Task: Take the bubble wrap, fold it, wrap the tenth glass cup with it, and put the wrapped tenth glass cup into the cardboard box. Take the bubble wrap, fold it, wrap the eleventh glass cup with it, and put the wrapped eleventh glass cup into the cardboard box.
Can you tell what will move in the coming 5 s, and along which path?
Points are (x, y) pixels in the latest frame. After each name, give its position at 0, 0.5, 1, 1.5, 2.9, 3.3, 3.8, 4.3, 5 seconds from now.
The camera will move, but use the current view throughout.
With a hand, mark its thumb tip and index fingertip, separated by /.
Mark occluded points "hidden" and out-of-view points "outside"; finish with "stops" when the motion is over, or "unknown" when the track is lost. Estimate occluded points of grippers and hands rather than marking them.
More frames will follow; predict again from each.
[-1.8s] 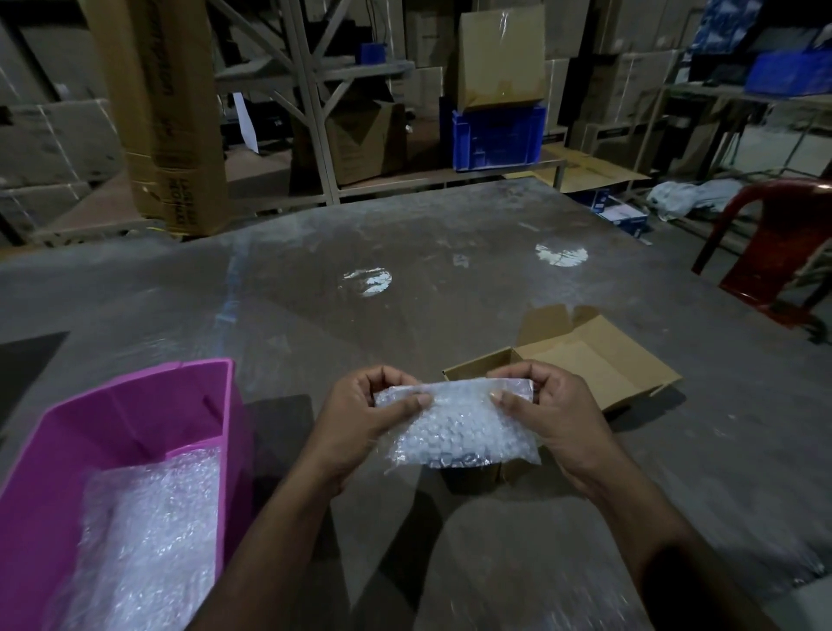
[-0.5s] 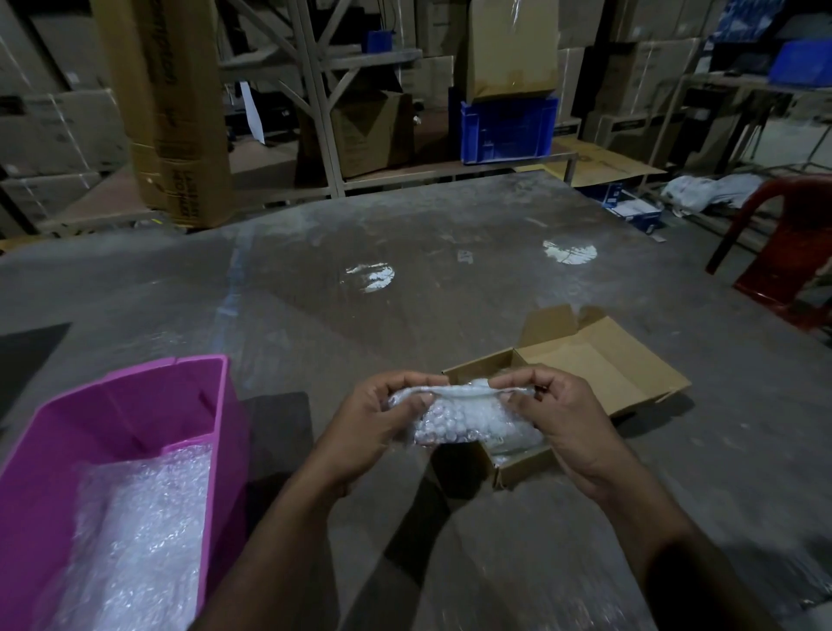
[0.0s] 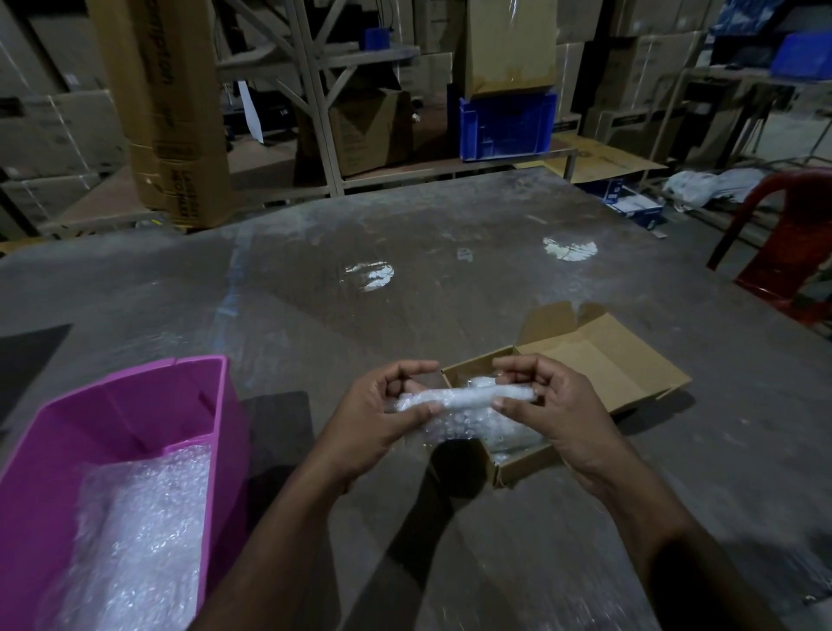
clear bubble wrap sheet: (464, 409) (466, 406) (484, 367) (481, 361) (485, 373) (486, 374) hidden hidden hidden
left hand: (438, 406)/(440, 376) (445, 418)/(453, 403) (460, 382)/(460, 363) (460, 361)/(449, 365) (457, 373)/(454, 356) (461, 380)/(455, 359) (443, 384)/(436, 372) (445, 384)/(438, 375) (407, 378)/(390, 372)
right hand: (495, 405)/(496, 373) (514, 400)/(507, 391) (525, 361)/(516, 351) (509, 359)/(508, 354) (516, 371)/(509, 370) (515, 370)/(507, 370) (486, 373)/(464, 372) (478, 372)/(460, 375) (464, 376)/(453, 378)

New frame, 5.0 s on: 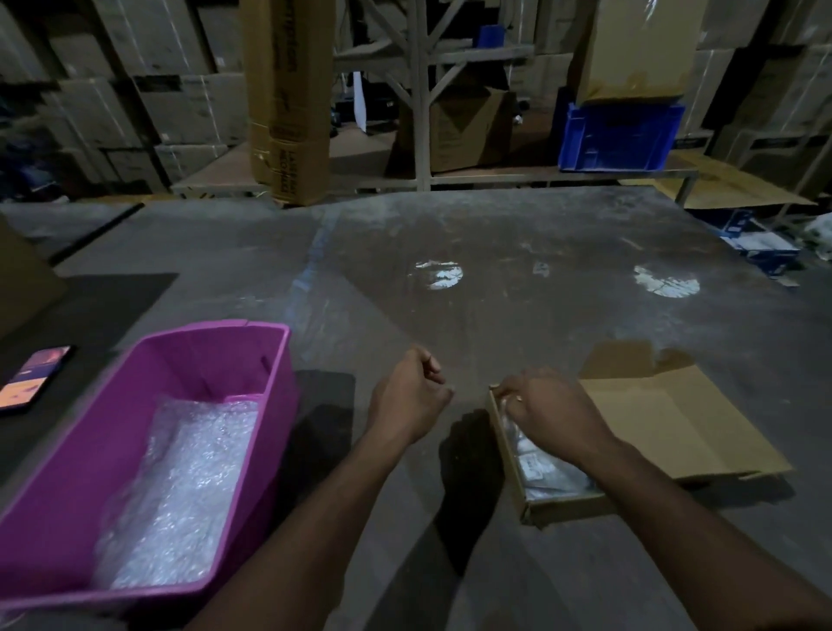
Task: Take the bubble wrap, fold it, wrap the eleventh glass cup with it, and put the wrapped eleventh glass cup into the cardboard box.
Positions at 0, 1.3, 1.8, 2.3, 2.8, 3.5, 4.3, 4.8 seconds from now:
clear bubble wrap sheet: (182, 492) (193, 475) (156, 475) (312, 376) (433, 400) (430, 403) (437, 426) (420, 403)
left hand: (451, 386)/(435, 376) (160, 477)/(151, 442) (128, 446)/(140, 389) (282, 371)/(291, 325) (413, 323)/(415, 338) (420, 374)/(414, 338) (401, 366)/(396, 379) (380, 329)/(378, 331)
right hand: (511, 398)/(500, 397) (196, 530)/(214, 528) (192, 401)/(187, 416) (349, 306)/(341, 320) (553, 375)/(504, 380) (501, 403)/(502, 399) (555, 366)/(551, 360) (483, 396)/(512, 361)

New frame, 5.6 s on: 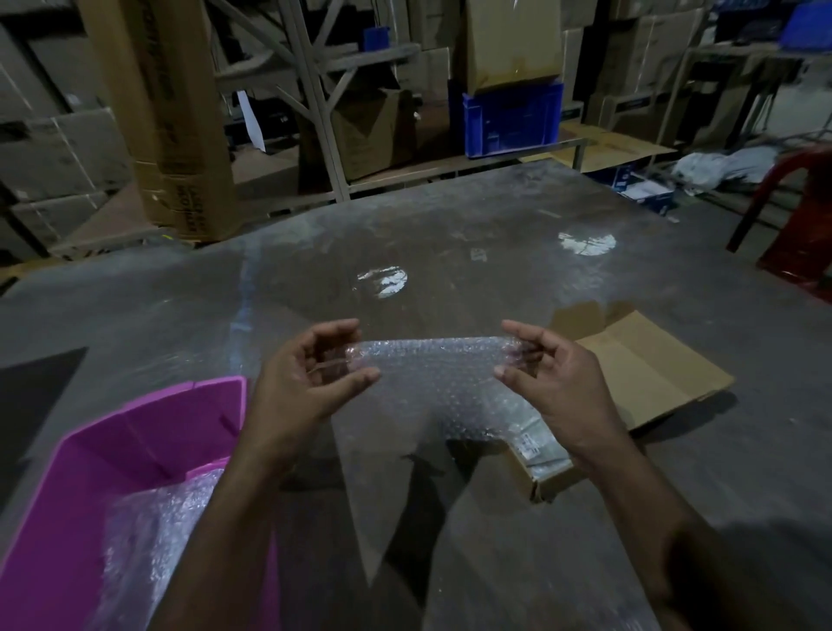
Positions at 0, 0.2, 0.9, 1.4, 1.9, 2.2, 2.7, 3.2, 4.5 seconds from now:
clear bubble wrap sheet: (429, 390) (432, 389) (428, 398) (435, 402) (442, 398) (453, 406) (413, 383) (405, 395) (426, 395)
left hand: (374, 376)/(356, 326) (373, 373)/(364, 342) (404, 373)/(412, 385) (390, 368)/(358, 357) (381, 369)/(396, 360) (397, 371)/(367, 354) (405, 361)/(418, 364) (391, 367)/(384, 350) (386, 372)/(386, 374)
right hand: (496, 370)/(502, 324) (502, 356)/(501, 349) (450, 378)/(461, 322) (479, 364)/(498, 331) (486, 350)/(493, 344) (471, 357)/(500, 286) (430, 428)/(419, 333) (450, 361)/(475, 313) (466, 363)/(471, 366)

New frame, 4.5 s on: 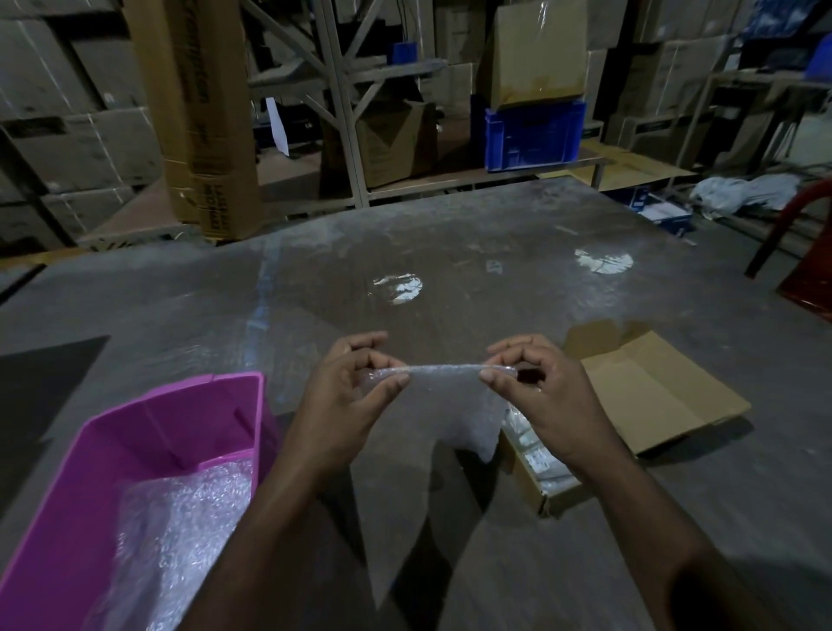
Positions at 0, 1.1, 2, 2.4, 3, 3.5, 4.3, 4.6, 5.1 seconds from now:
clear bubble wrap sheet: (442, 401) (445, 394) (440, 391) (437, 411) (447, 405) (441, 387) (449, 385) (482, 390) (530, 359)
left hand: (404, 375)/(404, 378) (411, 382)/(410, 378) (414, 388)/(414, 378) (395, 365)/(399, 350) (417, 378)/(419, 379) (431, 402)/(428, 377) (439, 393)/(429, 377) (455, 380)/(449, 373) (487, 354)/(497, 349)
right hand: (483, 372)/(488, 375) (479, 369)/(475, 371) (476, 382)/(470, 384) (473, 390)/(464, 359) (485, 377)/(467, 359) (473, 401)/(465, 378) (483, 392)/(474, 381) (516, 376)/(501, 370) (557, 378)/(546, 354)

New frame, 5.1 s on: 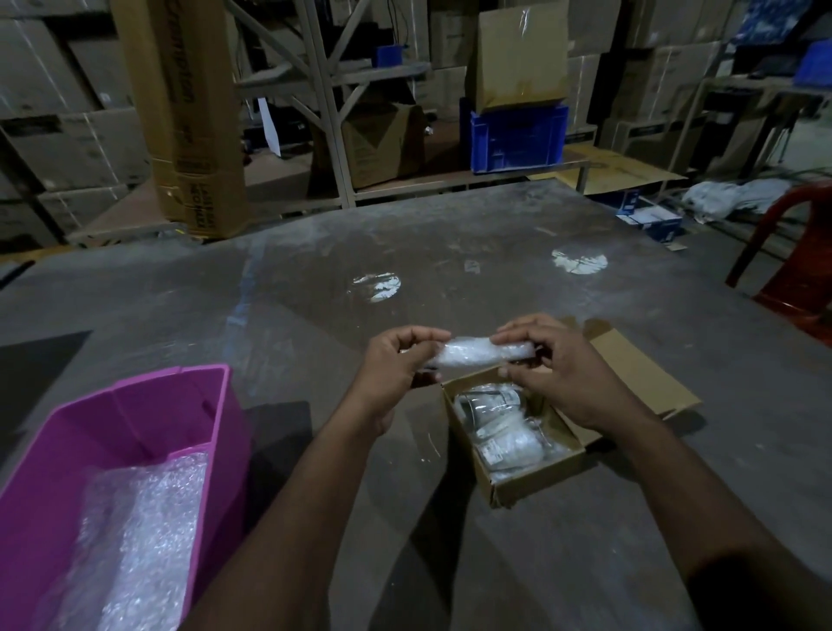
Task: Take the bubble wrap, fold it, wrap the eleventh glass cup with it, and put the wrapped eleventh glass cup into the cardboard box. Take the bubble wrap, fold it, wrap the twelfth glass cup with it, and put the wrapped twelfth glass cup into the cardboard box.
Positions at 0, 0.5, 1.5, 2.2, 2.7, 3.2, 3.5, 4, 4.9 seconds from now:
clear bubble wrap sheet: (478, 353) (478, 370) (478, 383) (481, 389) (483, 389) (483, 389) hidden hidden hidden
left hand: (439, 348)/(448, 342) (465, 373)/(455, 377) (455, 382)/(446, 382) (450, 392)/(445, 389) (454, 392)/(447, 393) (457, 390)/(446, 393) (437, 370)/(437, 379) (229, 385)/(230, 388) (110, 542)/(102, 506)
right hand: (502, 370)/(492, 347) (504, 362)/(504, 355) (511, 378)/(505, 377) (520, 384)/(508, 387) (529, 388)/(512, 388) (525, 385)/(504, 377) (508, 367)/(486, 365) (309, 433)/(278, 440) (169, 604)/(172, 592)

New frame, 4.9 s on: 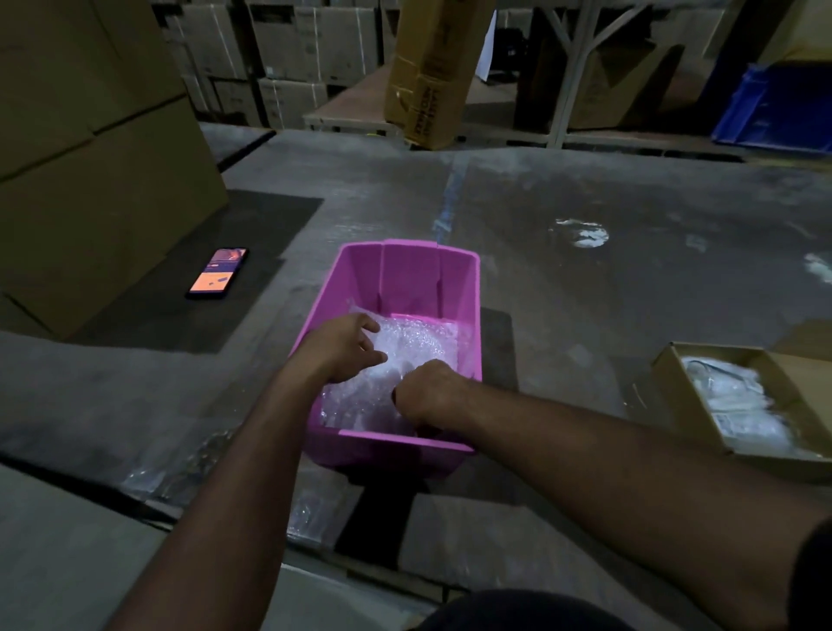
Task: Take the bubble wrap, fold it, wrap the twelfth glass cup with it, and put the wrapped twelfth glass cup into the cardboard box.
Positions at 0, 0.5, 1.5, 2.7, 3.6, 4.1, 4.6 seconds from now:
clear bubble wrap sheet: (390, 371) (395, 381) (626, 385) (602, 361) (633, 314) (659, 311) (632, 313)
left hand: (388, 355)/(377, 328) (400, 361)/(400, 322) (594, 246)/(599, 241) (587, 291)/(522, 238) (583, 257)/(598, 224) (641, 269)/(573, 218) (591, 251)/(591, 253)
right hand: (416, 417)/(413, 411) (433, 345)/(430, 348) (731, 324)/(711, 323) (723, 327)/(739, 311) (728, 307)/(751, 307) (782, 256)/(802, 264) (718, 317)/(713, 290)

